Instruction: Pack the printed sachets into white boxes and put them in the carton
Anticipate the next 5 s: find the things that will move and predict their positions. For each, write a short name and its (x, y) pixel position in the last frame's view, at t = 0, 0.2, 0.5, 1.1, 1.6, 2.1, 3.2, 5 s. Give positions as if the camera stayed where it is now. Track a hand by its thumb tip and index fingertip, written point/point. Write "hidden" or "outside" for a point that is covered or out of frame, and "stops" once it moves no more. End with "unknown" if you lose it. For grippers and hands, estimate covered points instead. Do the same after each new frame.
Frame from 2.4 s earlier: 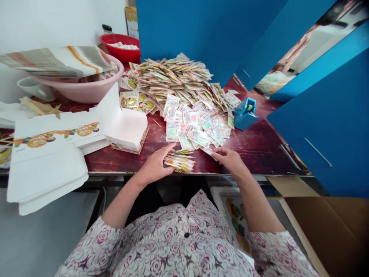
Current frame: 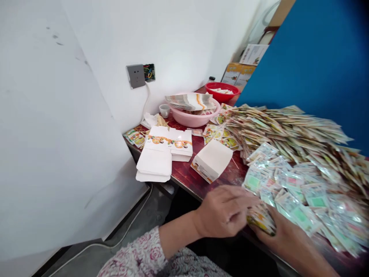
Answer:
white printed box with lid: (212, 162) (212, 162) (212, 162) (214, 163) (208, 158) (203, 155) stops
stack of printed sachets: (261, 219) (280, 211) (242, 156) (213, 154) (205, 157) (207, 160) stops
stack of printed sachets: hidden hidden hidden hidden hidden hidden (262, 215) (274, 232)
left hand: (244, 211)/(261, 195) (213, 166)/(202, 141) (202, 153)/(201, 140) (201, 153)/(202, 141) (197, 151)/(196, 143) unknown
right hand: (254, 220)/(255, 209) (269, 212)/(275, 206) (232, 159)/(235, 150) (208, 160)/(209, 150) (209, 155)/(203, 151) (289, 205)/(292, 196) (288, 213)/(284, 200) (275, 225)/(272, 222)

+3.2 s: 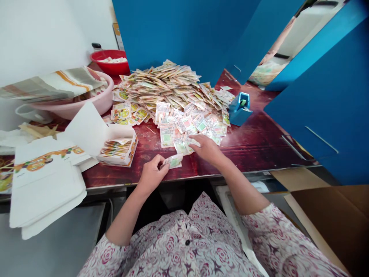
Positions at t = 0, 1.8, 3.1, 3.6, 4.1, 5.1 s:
stack of printed sachets: (174, 162) (181, 168) (180, 163) (181, 163) stops
right hand: (188, 147)/(185, 140) (179, 164)/(178, 163) (191, 127)/(192, 127) (213, 133)/(214, 135) unknown

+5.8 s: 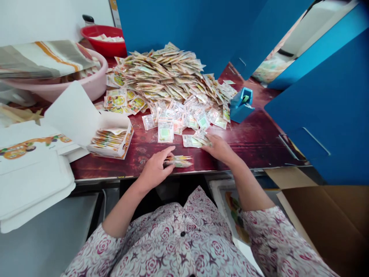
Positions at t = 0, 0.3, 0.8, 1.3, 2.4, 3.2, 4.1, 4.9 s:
left hand: (172, 164)/(175, 148) (172, 165)/(175, 147) (171, 164)/(171, 140) (171, 165)/(177, 155) (173, 166)/(175, 142) (174, 166)/(175, 144) (174, 166)/(177, 150) (174, 166)/(177, 149)
right hand: (203, 144)/(201, 134) (211, 137)/(205, 131) (176, 149)/(172, 156) (168, 132)/(173, 135) (196, 143)/(194, 144) (191, 133)/(189, 131) (201, 123)/(205, 119) (195, 129)/(193, 128)

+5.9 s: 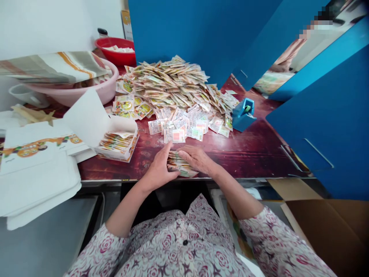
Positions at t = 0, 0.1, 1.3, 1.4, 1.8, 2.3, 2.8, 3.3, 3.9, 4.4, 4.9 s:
right hand: (181, 152)/(176, 156) (182, 148)/(175, 152) (193, 142)/(185, 142) (202, 147)/(196, 145) (200, 175)/(200, 171) (198, 180)/(195, 180) (198, 183)/(196, 184) (198, 181)/(194, 180) (197, 181)/(195, 179) (196, 179)/(194, 178) (196, 177)/(198, 163)

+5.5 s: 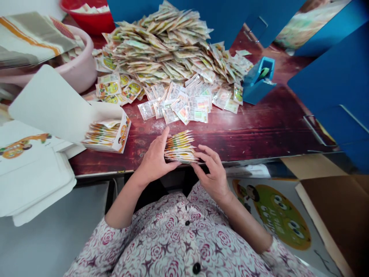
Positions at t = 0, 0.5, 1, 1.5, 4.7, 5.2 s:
stack of printed sachets: (103, 134) (103, 134) (103, 134) (103, 134) (111, 132) (108, 131)
left hand: (179, 162)/(169, 126) (178, 162)/(170, 126) (179, 162)/(170, 126) (179, 162)/(170, 126) (113, 119)/(114, 124) unknown
right hand: (194, 162)/(194, 154) (194, 161)/(194, 148) (191, 158)/(191, 137) (189, 156)/(189, 141) (178, 148)/(175, 138) (180, 150)/(175, 137)

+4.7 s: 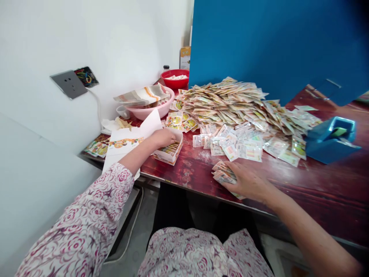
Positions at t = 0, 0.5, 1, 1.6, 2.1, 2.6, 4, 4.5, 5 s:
white printed box with lid: (168, 147) (168, 147) (169, 146) (169, 156) (173, 155) (170, 159) (190, 159) (193, 158) (195, 161)
stack of printed sachets: (170, 148) (170, 148) (171, 147) (171, 157) (171, 157) hidden hidden hidden hidden
stack of printed sachets: (227, 178) (226, 178) (229, 176) (227, 172) (204, 152) (166, 144) (189, 157) (196, 158) (197, 159)
right hand: (222, 179)/(220, 169) (224, 182)/(219, 169) (225, 178)/(225, 166) (224, 178)/(226, 163) (195, 157)/(196, 145) (164, 153)/(171, 141) (178, 167)/(174, 160) (207, 143)/(200, 140) (191, 172)/(190, 165)

